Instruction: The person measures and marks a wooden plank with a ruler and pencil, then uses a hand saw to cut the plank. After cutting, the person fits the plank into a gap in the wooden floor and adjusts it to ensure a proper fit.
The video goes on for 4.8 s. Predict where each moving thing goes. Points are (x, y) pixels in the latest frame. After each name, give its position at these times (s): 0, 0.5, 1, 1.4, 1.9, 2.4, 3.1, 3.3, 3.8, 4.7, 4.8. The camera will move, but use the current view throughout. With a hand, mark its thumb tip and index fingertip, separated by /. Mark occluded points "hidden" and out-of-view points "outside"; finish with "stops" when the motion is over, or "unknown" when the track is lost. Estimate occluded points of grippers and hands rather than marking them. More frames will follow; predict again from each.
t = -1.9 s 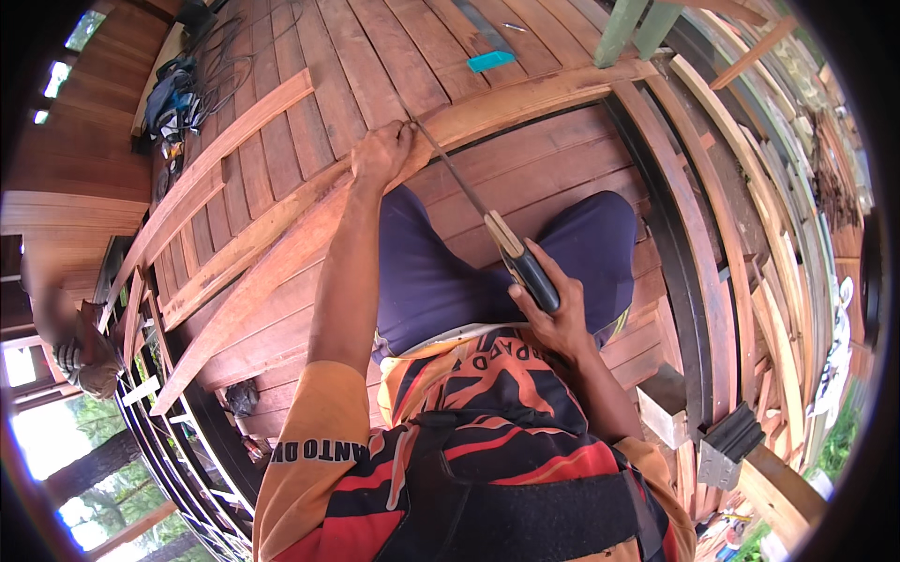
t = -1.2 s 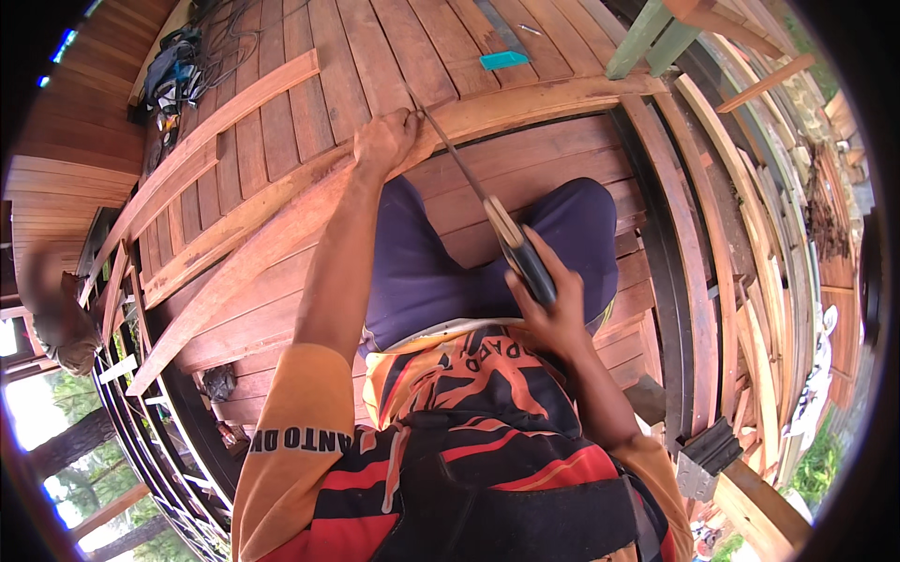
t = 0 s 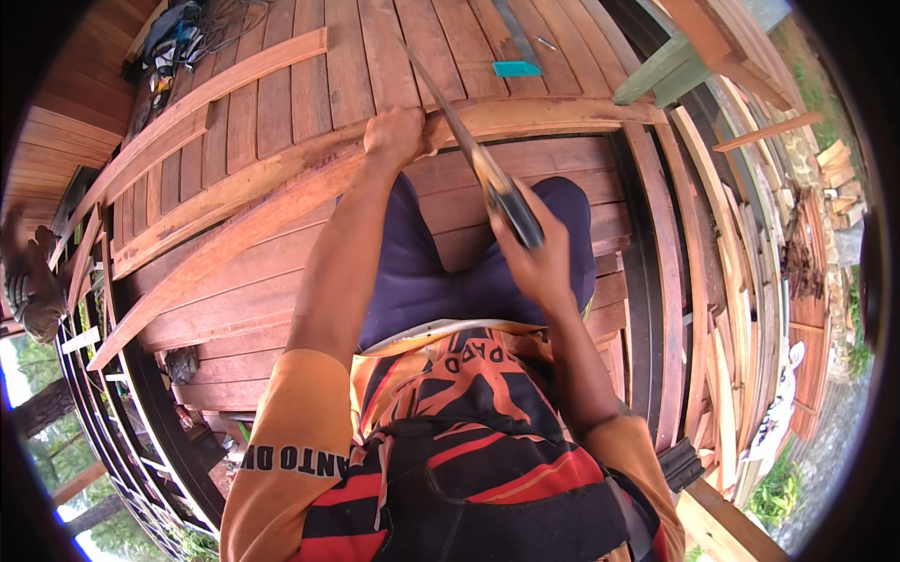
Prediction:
hand saw with black and tan handle: (471, 148) (459, 118) (454, 126) (509, 246) (504, 234) (494, 205) (468, 151) (490, 203) (471, 144) (473, 139) (465, 142)
long reddish wooden plank with angled end: (225, 246) (231, 243) (221, 241) (221, 244) (227, 236) (235, 238) (224, 243) (219, 251) (231, 245) (241, 221) (236, 228)
right hand: (496, 223)/(509, 181) (474, 194)/(491, 154) (472, 188)/(489, 151) (536, 344)/(559, 297) (525, 324)/(544, 281) (512, 294)/(536, 242) (490, 231)/(505, 187) (520, 294)/(537, 247) (493, 221)/(510, 178) (490, 215)/(507, 172) (475, 219)/(495, 174)

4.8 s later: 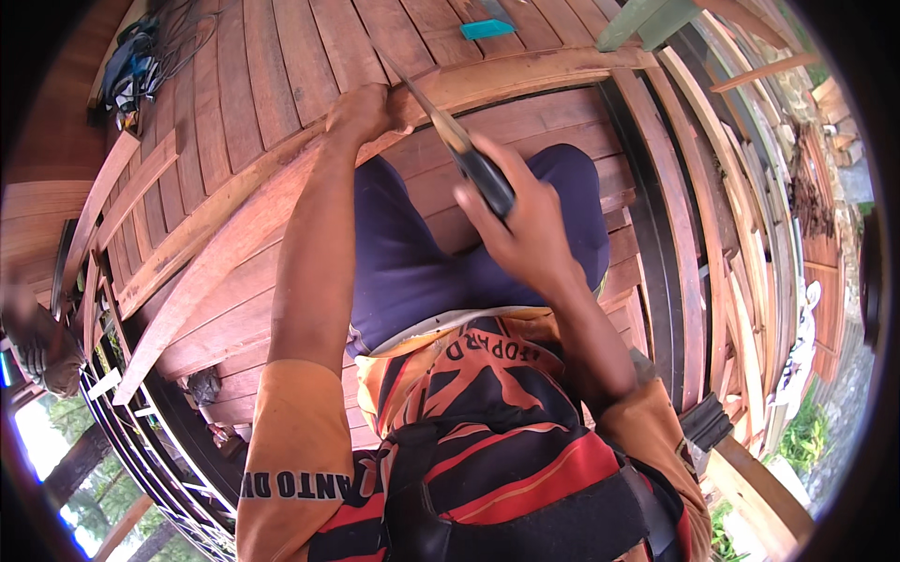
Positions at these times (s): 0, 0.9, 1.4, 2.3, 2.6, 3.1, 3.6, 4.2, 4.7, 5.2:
hand saw with black and tan handle: (439, 117) (473, 185) (474, 161) (443, 129) (449, 120) (663, 201) (645, 266) (695, 383) (761, 314) (652, 273)
long reddish wooden plank with angled end: (222, 249) (206, 257) (218, 265) (215, 273) (220, 269) (225, 249) (284, 220) (471, 236) (353, 220) (248, 303)
left hand: (405, 133)/(383, 107) (392, 128)/(369, 108) (399, 129)/(380, 107) (395, 128)/(375, 103) (408, 124)/(384, 100) (386, 131)/(367, 111) (367, 163)/(343, 115) (513, 191)/(507, 130) (338, 211)/(343, 201) (262, 286)/(244, 298)
right hand: (462, 200)/(477, 146) (503, 274)/(514, 215) (500, 251)/(518, 194) (457, 203)/(469, 146) (458, 188)/(473, 135) (690, 383)/(701, 300) (610, 380)/(655, 332) (634, 477)/(661, 462) (701, 337)/(707, 319) (583, 303)/(589, 286)

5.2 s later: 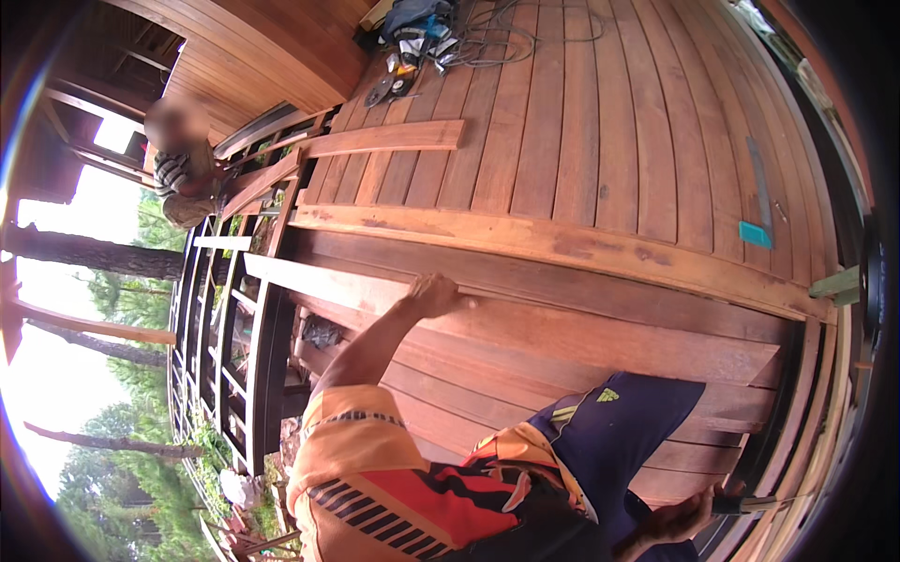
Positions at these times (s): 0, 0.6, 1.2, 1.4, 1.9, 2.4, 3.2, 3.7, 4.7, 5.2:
long reddish wooden plank with angled end: (457, 312) (644, 390) (681, 409) (676, 409) (737, 419) (701, 489) (742, 514) stops
left hand: (477, 307)/(448, 300) (649, 383)/(622, 359) (671, 396)/(652, 372) (655, 396)/(641, 370) (725, 436)/(735, 388) (696, 502)/(712, 455) unknown
right hand: (701, 498)/(713, 488) outside outside unknown

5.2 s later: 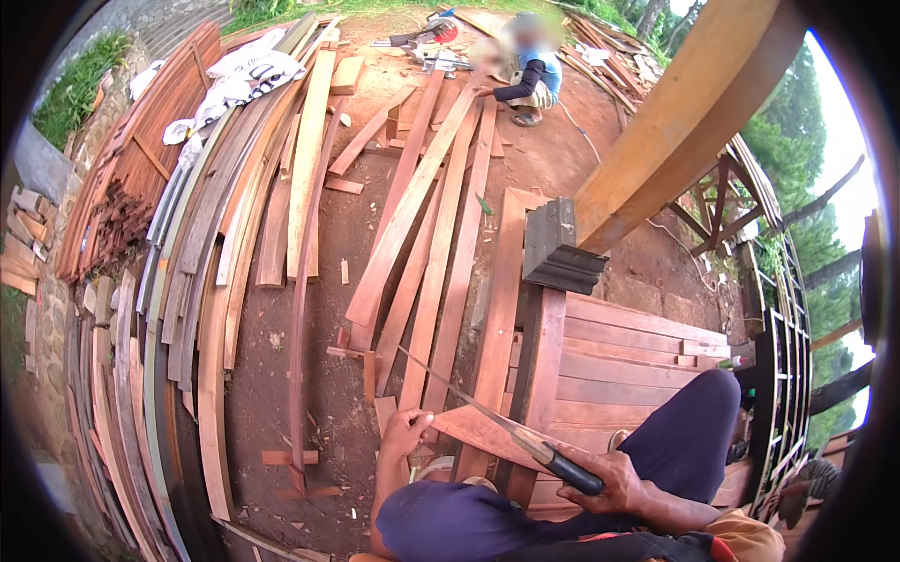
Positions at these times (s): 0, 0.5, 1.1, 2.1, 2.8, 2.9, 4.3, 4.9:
hand saw with black and tan handle: (509, 429) (519, 431) (528, 438) (520, 439) (523, 440) (522, 437) (536, 457) (531, 461)
left hand: (431, 417)/(432, 418) (409, 417)/(397, 422) (402, 411)/(400, 420) (401, 411)/(400, 419) (401, 415)/(399, 425) (401, 413)/(398, 424) (419, 416)/(420, 417) (416, 416)/(417, 419)
right hand: (562, 496)/(562, 445) (562, 497)/(561, 452) (562, 495)/(564, 453) (557, 496)/(555, 451) (560, 495)/(554, 452) (559, 494)/(553, 452) (589, 496)/(587, 457) (583, 493)/(575, 461)

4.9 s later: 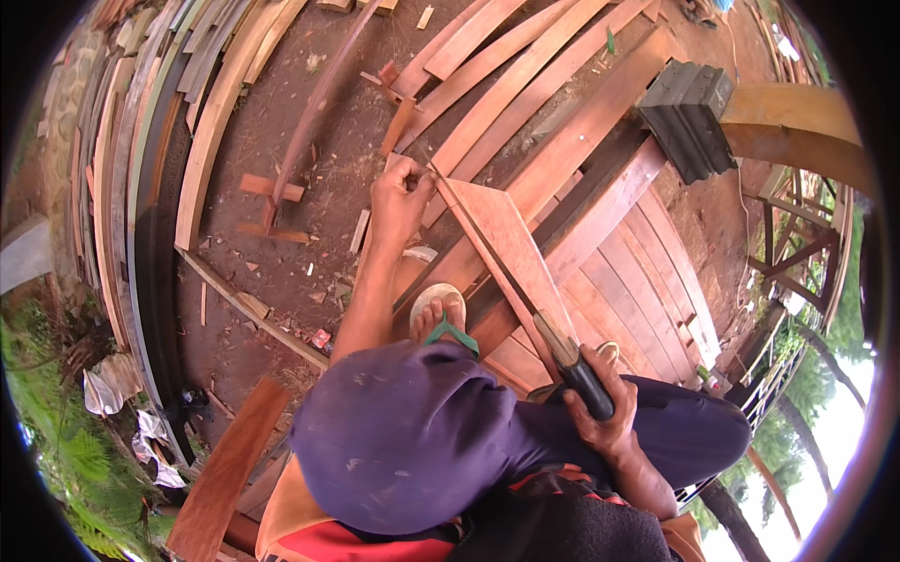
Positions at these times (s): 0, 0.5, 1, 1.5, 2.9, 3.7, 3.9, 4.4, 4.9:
hand saw with black and tan handle: (532, 309) (518, 299) (508, 287) (490, 244) (550, 317) (465, 206) (463, 206) (475, 220) (457, 201)
left hand: (426, 178)/(426, 182) (422, 179)/(423, 180) (417, 179)/(416, 181) (418, 178)/(417, 181) (439, 176)/(437, 178) (446, 184)/(443, 186) stops
right hand: (561, 393)/(579, 347) (556, 375)/(567, 326) (555, 371)/(559, 321) (536, 340)/(539, 287) (578, 399)/(589, 355) (507, 289)/(513, 238) (497, 294)/(504, 237) stops

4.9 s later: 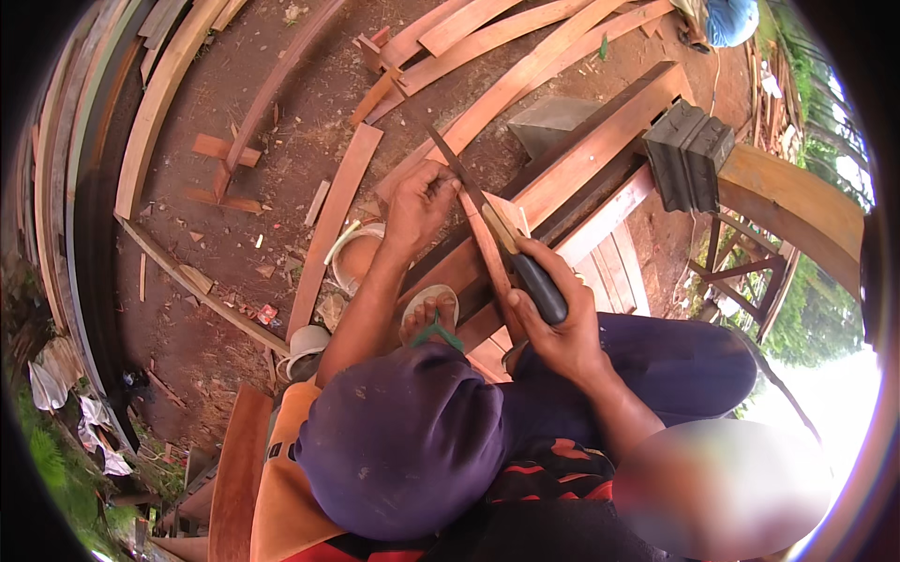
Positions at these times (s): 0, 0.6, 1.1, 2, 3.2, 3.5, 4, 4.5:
hand saw with black and tan handle: (488, 214) (477, 199) (474, 185) (557, 320) (531, 315) (489, 246) (483, 236) (507, 305)
left hand: (455, 183)/(453, 184) (443, 202)/(435, 172) (432, 386)/(398, 337) (451, 224)/(441, 211) (448, 208)/(444, 207) (449, 212)/(449, 210) (448, 212)/(446, 210) (425, 212)/(426, 210)
right hand: (521, 311)/(533, 260) (505, 294)/(518, 227) (505, 268)/(510, 203) (585, 416)/(599, 345) (573, 423)/(581, 359) (526, 335)/(529, 278) (522, 330)/(525, 274) (532, 399)/(537, 341)

